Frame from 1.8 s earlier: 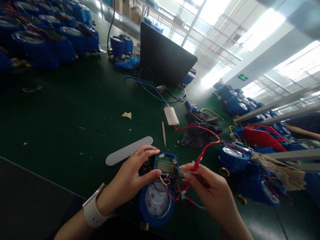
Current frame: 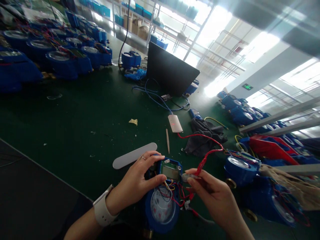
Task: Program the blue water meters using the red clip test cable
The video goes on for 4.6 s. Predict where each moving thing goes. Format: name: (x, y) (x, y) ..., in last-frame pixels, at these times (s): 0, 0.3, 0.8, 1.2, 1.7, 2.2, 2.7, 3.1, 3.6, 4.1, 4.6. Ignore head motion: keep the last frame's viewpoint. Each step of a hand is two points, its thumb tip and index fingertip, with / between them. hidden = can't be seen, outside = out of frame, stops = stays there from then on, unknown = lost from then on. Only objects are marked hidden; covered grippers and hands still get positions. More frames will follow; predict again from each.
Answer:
red clip test cable: (202, 164) (202, 165) (202, 165) (202, 164) (203, 166) (203, 165) (200, 163) (196, 161) stops

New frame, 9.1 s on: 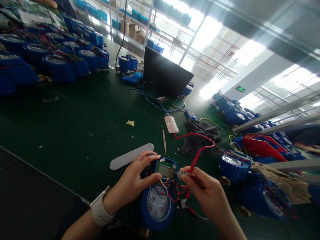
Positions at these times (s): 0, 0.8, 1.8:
red clip test cable: (194, 161) (195, 161) (204, 159)
right hand: (183, 176)/(179, 174) (182, 176)/(179, 174) (192, 174)/(184, 172)

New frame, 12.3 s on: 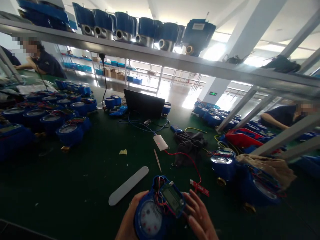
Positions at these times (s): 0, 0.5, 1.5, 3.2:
left hand: outside/(148, 193) (149, 232)/(136, 197) (144, 198)/(150, 198) (149, 215)/(154, 213)
right hand: (195, 210)/(190, 189) (172, 194)/(173, 169) (167, 198)/(165, 175) outside

